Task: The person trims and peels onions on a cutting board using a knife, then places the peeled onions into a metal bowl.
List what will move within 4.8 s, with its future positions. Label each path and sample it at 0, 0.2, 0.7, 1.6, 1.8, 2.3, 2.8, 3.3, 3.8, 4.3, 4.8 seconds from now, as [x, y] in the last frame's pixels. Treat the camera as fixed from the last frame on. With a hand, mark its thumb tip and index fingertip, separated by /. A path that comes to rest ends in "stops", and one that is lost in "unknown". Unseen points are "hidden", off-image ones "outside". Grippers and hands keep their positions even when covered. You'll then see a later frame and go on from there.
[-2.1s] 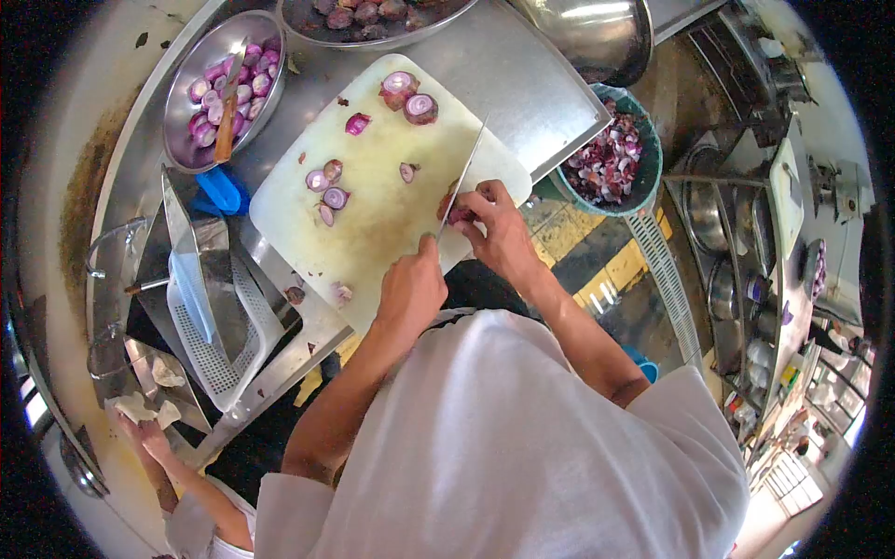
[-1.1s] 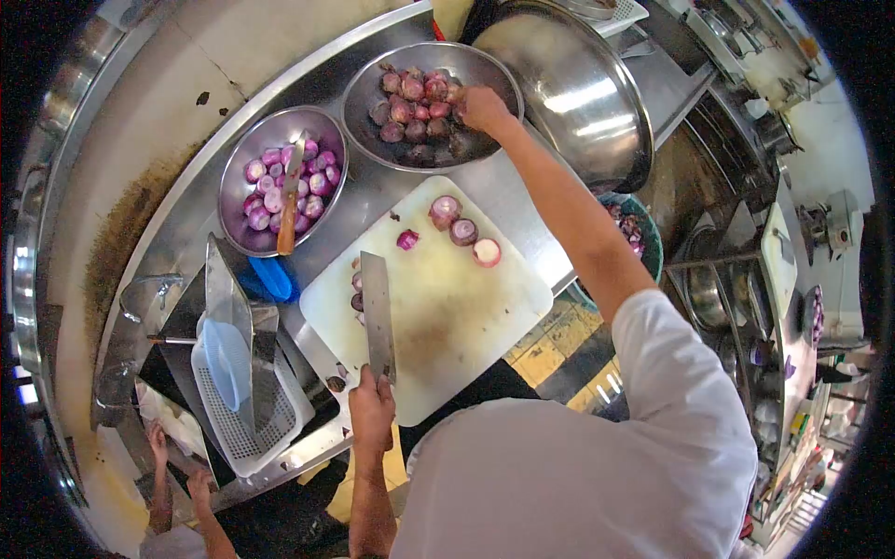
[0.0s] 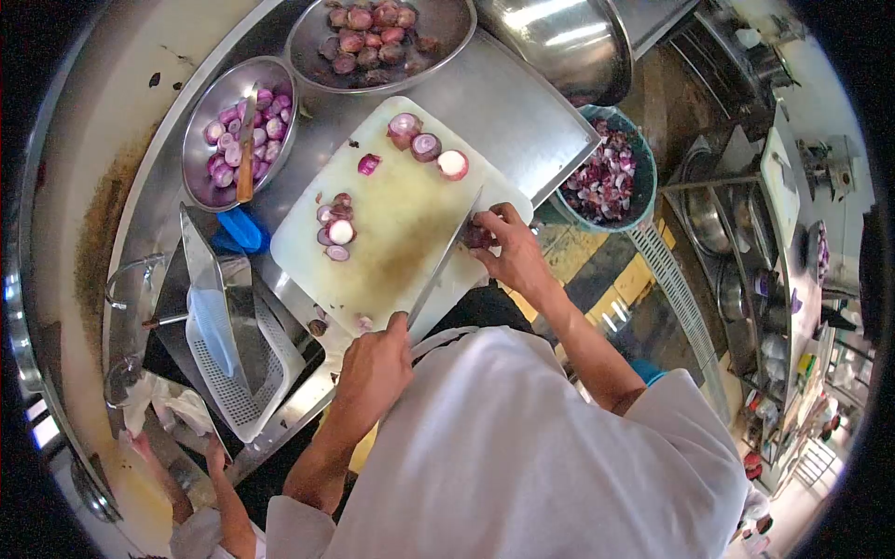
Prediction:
large steel kitchen knife: [445, 263] [454, 249] [414, 242] [465, 224] [452, 236] [397, 251] [345, 256] [337, 255] [374, 273] [360, 254] [357, 264]
small red onion: [477, 235] [477, 237] [490, 236] [473, 240] [488, 242] [478, 185] stops
small red onion: hidden hidden hidden hidden hidden hidden [386, 47] [396, 235] [401, 240] [408, 245] [393, 240]
left hand: [408, 342]/[402, 325] [419, 330]/[411, 318] [394, 308]/[387, 303] [431, 301]/[427, 291] [421, 303]/[413, 291] [386, 319]/[378, 317] [353, 321]/[349, 317] [353, 317]/[347, 315] [377, 358]/[369, 349] [367, 313]/[361, 304] [360, 336]/[355, 328]
right hand: [479, 252]/[478, 222] [478, 256]/[476, 227] [488, 258]/[493, 223] [481, 250]/[475, 235] [492, 260]/[500, 237] [448, 104]/[441, 82] [387, 50]/[386, 39] [399, 247]/[385, 223] [404, 250]/[390, 231] [415, 260]/[406, 230] [398, 249]/[386, 233]

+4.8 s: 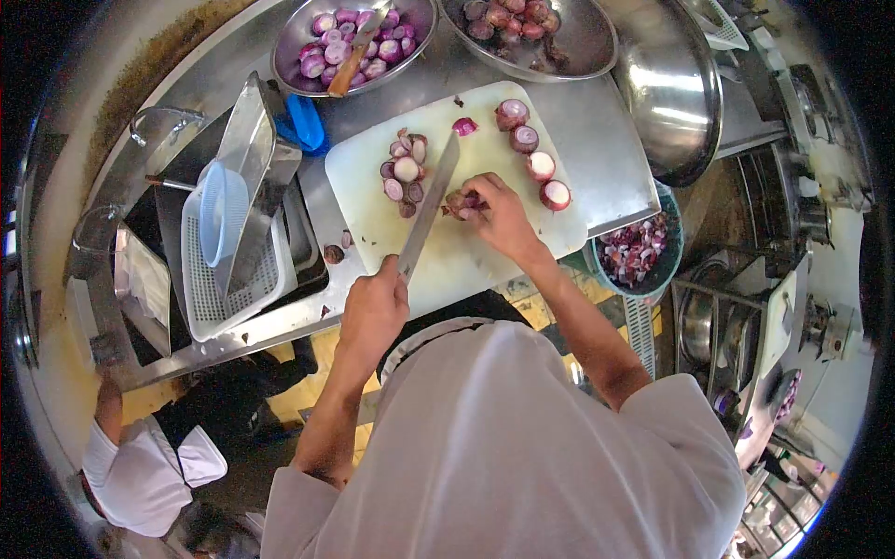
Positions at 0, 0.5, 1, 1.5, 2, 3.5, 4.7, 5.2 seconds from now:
large steel kitchen knife: [429, 207] [447, 196] [442, 208] [440, 179] [408, 182] [441, 226] [445, 233] [401, 206]
small red onion: [463, 204] [461, 208] [463, 207] [476, 211] [471, 98] stops
small red onion: hidden hidden hidden hidden hidden [467, 208] [471, 213] [484, 161]
left hand: [398, 278]/[394, 268] [421, 267]/[417, 261] [411, 287]/[404, 277] [417, 242]/[411, 235] [396, 248]/[388, 245] [405, 305]/[402, 295] [408, 311]/[405, 302] [391, 268]/[384, 261]
right hand: [467, 214]/[466, 194] [462, 220]/[462, 200] [464, 211]/[464, 197] [477, 220]/[482, 204] [486, 69]/[487, 57] [469, 222]/[465, 199] [472, 224]/[474, 203] [494, 179]/[495, 162]

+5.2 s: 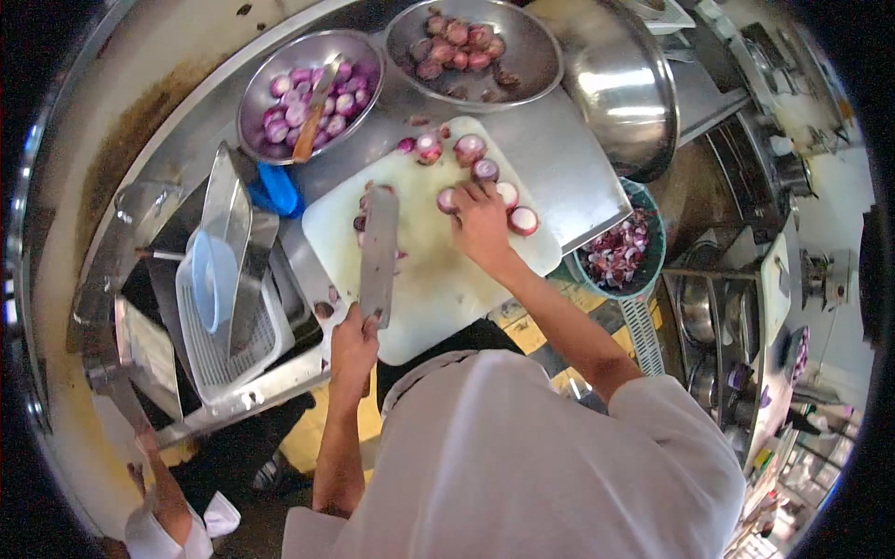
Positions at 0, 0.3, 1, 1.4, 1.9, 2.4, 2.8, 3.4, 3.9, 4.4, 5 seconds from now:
large steel kitchen knife: [378, 259] [382, 253] [380, 253] [379, 251] [400, 254] [425, 282] [431, 258] [405, 266] [426, 279] [444, 257] [384, 255]
small red onion: [449, 201] [452, 180] stops
small red onion: hidden hidden [432, 58] [442, 47] [452, 256] [451, 258] [450, 265] [455, 254] [456, 253] [458, 251] [462, 236]
left hand: [377, 318]/[370, 312] [378, 318]/[367, 305] [379, 319]/[368, 307] [378, 318]/[364, 305] [381, 327]/[376, 320] [393, 367]/[389, 350] [404, 329]/[401, 312] [390, 333]/[383, 320] [397, 358]/[393, 342] [417, 342]/[411, 325] [380, 326]/[374, 320]
right hand: [460, 218]/[459, 202] [464, 86]/[458, 71] [440, 56]/[428, 39] [439, 54]/[449, 42] [449, 267]/[451, 243] [447, 267]/[449, 247] [455, 278]/[463, 260] [459, 273]/[454, 246] [460, 262]/[461, 240] [460, 262]/[460, 241] [469, 252]/[461, 233]

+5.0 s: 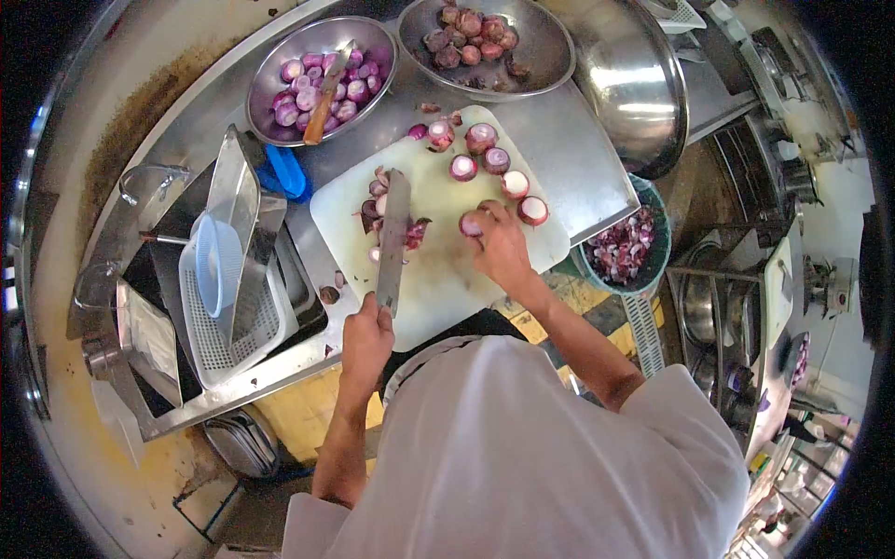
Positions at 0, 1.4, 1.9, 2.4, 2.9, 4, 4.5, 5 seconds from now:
large steel kitchen knife: [393, 240] [383, 240] [414, 272] [430, 239] [405, 251] [424, 249] [423, 253] [397, 249]
small red onion: [471, 224] [486, 194] stops
small red onion: hidden [439, 244] [441, 250] [442, 256] [452, 248] [473, 247] [491, 230] [491, 230]
left hand: [387, 311]/[381, 305] [378, 310]/[372, 299] [389, 352]/[384, 333] [411, 317]/[406, 305] [393, 318]/[385, 304] [405, 310]/[397, 305] [401, 313]/[394, 309] [389, 312]/[383, 307]
right hand: [479, 239]/[471, 220] [442, 255]/[439, 231] [447, 261]/[443, 244] [446, 265]/[443, 248] [455, 256]/[457, 233] [478, 263]/[484, 245] [496, 101]/[490, 83] [444, 56]/[450, 50]

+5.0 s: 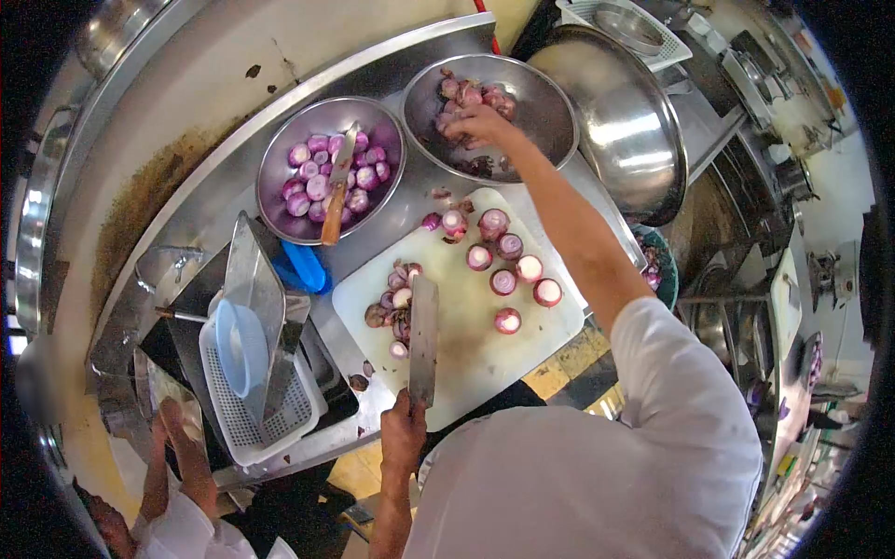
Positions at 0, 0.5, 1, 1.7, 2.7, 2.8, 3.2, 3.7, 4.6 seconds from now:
large steel kitchen knife: [422, 342] [416, 327] [442, 356] [446, 331] [440, 359] [445, 365] [454, 317] [450, 332] [398, 338]
small red onion: [449, 124] [458, 328] [459, 336] [460, 337] [464, 333] [464, 332] [469, 337] [504, 260] [501, 262]
left hand: [421, 402]/[415, 396] [417, 392]/[409, 382] [433, 431]/[425, 416] [442, 398]/[437, 390] [432, 429]/[422, 417] [436, 433]/[424, 422] [447, 390]/[442, 382] [445, 393]/[437, 390] [404, 392]/[398, 387]
right hand: [450, 141]/[455, 130] [462, 342]/[453, 317] [466, 345]/[457, 326] [466, 343]/[457, 328] [469, 347]/[464, 324] [469, 347]/[463, 325] [473, 354]/[470, 336] [509, 266]/[517, 247] [466, 259]/[459, 218]

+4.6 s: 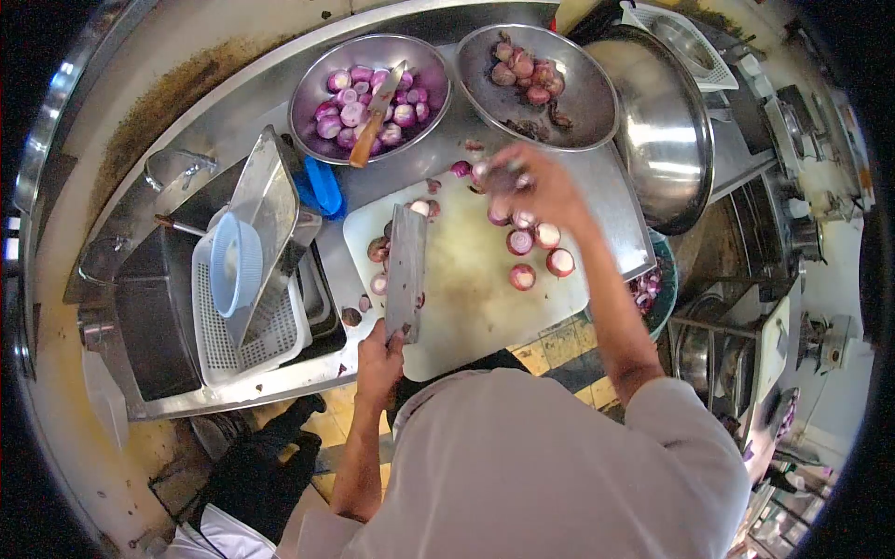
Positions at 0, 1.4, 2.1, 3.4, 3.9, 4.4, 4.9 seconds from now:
large steel kitchen knife: [406, 274] [422, 281] [446, 297] [462, 302] [448, 293] [460, 308] [420, 288]
small red onion: [503, 179] [473, 277] [474, 290] [470, 292] [494, 301] [544, 241] [543, 243]
left hand: [400, 331]/[394, 326] [413, 338]/[407, 331] [425, 364]/[415, 354] [435, 384]/[430, 373] [429, 354]/[421, 345] [431, 359]/[425, 353] [412, 351]/[404, 345]
right hand: [497, 203]/[499, 162] [476, 297]/[481, 271] [475, 310]/[478, 288] [476, 308]/[477, 281] [497, 314]/[506, 293] [555, 235]/[567, 209] [537, 90]/[541, 72]

